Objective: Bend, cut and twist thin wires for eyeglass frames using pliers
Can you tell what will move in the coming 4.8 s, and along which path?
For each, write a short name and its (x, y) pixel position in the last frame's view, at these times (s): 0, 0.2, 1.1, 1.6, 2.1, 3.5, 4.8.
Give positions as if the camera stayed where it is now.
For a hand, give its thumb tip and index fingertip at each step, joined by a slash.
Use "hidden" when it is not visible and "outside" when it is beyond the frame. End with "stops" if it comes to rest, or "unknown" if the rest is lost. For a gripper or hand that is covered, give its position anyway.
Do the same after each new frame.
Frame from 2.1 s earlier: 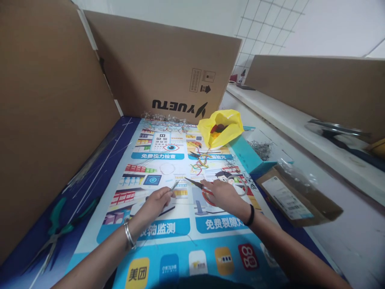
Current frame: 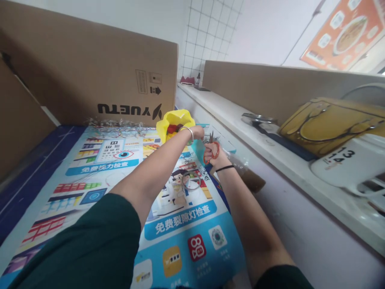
red-handled scissors: (212, 146) (208, 150) (207, 149) (201, 150) (147, 200) stops
bundle of thin silver wires: hidden hidden hidden hidden (98, 191) (106, 208) (118, 189)
left hand: (211, 136)/(209, 135) (203, 142)/(200, 141) (201, 142)/(200, 139) (193, 140)/(192, 142) (99, 194)/(103, 200) (100, 210)/(96, 223) (82, 199)/(89, 199)
right hand: (203, 145)/(210, 148) (200, 147)/(206, 151) (199, 145)/(205, 151) (193, 147)/(198, 151) (155, 204)/(148, 199) (115, 203)/(112, 206) (132, 187)/(132, 191)

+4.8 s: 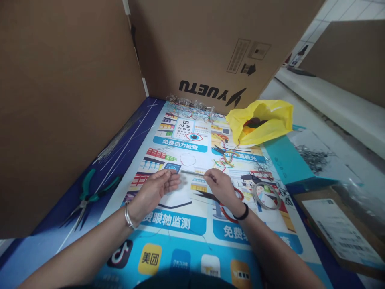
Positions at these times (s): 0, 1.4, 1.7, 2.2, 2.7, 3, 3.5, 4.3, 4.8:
bundle of thin silver wires: (194, 173) (190, 177) (190, 177) (190, 178) (192, 178) (191, 179) (193, 177) (237, 153) (268, 168)
left hand: (173, 173)/(176, 173) (175, 205)/(179, 208) (170, 220)/(175, 221) (161, 231)/(165, 224) (173, 243)/(176, 251) (202, 248)/(207, 253) (199, 247)/(202, 251) (203, 211)/(207, 210) (258, 247)/(259, 250)
right hand: (207, 176)/(206, 179) (203, 179)/(202, 182) (202, 180)/(202, 182) (202, 180)/(202, 182) (202, 180)/(202, 183) (202, 181)/(202, 183) (204, 178)/(204, 182) (249, 162)/(250, 166) (289, 183)/(288, 185)

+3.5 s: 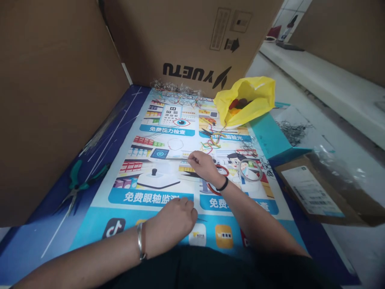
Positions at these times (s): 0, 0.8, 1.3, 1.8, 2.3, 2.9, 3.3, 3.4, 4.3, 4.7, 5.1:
bundle of thin silver wires: (179, 159) (214, 130) (236, 139) (210, 158) (168, 181) (167, 182) (169, 181) (169, 181) (166, 182) (166, 185) (166, 187)
left hand: (186, 217)/(189, 220) (189, 187)/(193, 187) (239, 212)/(240, 215) (249, 220)/(246, 220) (156, 169)/(160, 167) (157, 180)/(160, 180) unknown
right hand: (190, 160)/(191, 162) (226, 137)/(228, 141) (257, 149)/(258, 152) (227, 166)/(229, 169) (180, 180)/(179, 183) (179, 182)/(180, 185) (183, 181)/(181, 184) (183, 180)/(181, 184) (180, 180)/(178, 184) (179, 185)/(178, 189) (177, 179)/(176, 183)

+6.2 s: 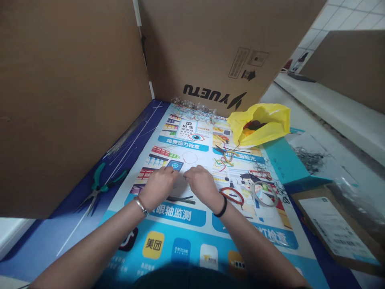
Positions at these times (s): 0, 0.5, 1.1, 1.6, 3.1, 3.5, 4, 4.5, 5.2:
left hand: (171, 178)/(174, 179) (180, 173)/(182, 174) (179, 173)/(181, 175) (180, 169)/(182, 170) (184, 169)/(184, 168) (184, 169)/(184, 170) (181, 169)/(184, 168) stops
right hand: (188, 176)/(188, 181) (194, 173)/(192, 175) (193, 173)/(190, 175) (189, 172)/(188, 172) stops

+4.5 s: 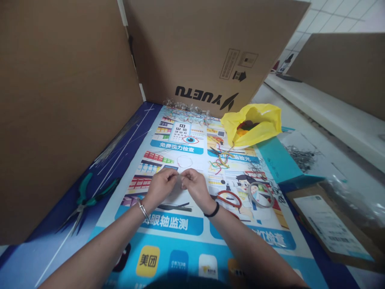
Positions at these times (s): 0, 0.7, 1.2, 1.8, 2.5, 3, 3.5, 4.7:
single thin silver wire: (180, 175) (179, 174) (177, 177) (173, 172) (179, 191) (181, 181) (181, 180) (180, 177)
left hand: (174, 177)/(179, 177) (174, 177)/(178, 178) (171, 178)/(175, 178) (169, 173)/(172, 174) (177, 189)/(179, 195) (177, 188)/(178, 188) (176, 187)/(177, 188) (178, 181)/(177, 181)
right hand: (183, 178)/(181, 177) (183, 180)/(181, 178) (181, 190)/(181, 188) (177, 209)/(180, 206) (184, 194)/(185, 197) (188, 187)/(186, 189) (187, 184)/(184, 186) (186, 180)/(183, 181)

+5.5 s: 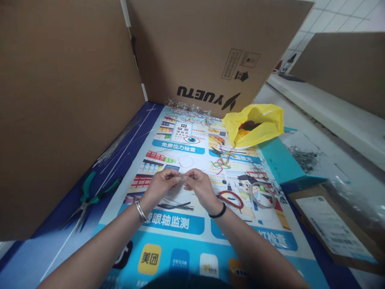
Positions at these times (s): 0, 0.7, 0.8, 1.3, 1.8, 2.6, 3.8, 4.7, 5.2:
single thin silver wire: (182, 176) (182, 176) (182, 175) (181, 175) (171, 173) (178, 180) (183, 180) stops
left hand: (181, 178)/(180, 176) (180, 178)/(179, 180) (180, 178)/(179, 180) (178, 178)/(177, 179) (168, 173)/(170, 174) (173, 180)/(177, 183) (173, 184)/(176, 188) (178, 180)/(181, 178) (177, 180)/(179, 179)
right hand: (184, 177)/(185, 178) (185, 179)/(185, 179) (185, 179)/(185, 179) (183, 178)/(183, 178) (180, 207)/(184, 202) (187, 200)/(188, 203) (189, 183)/(187, 188) (183, 178)/(184, 180) (186, 179)/(183, 180)

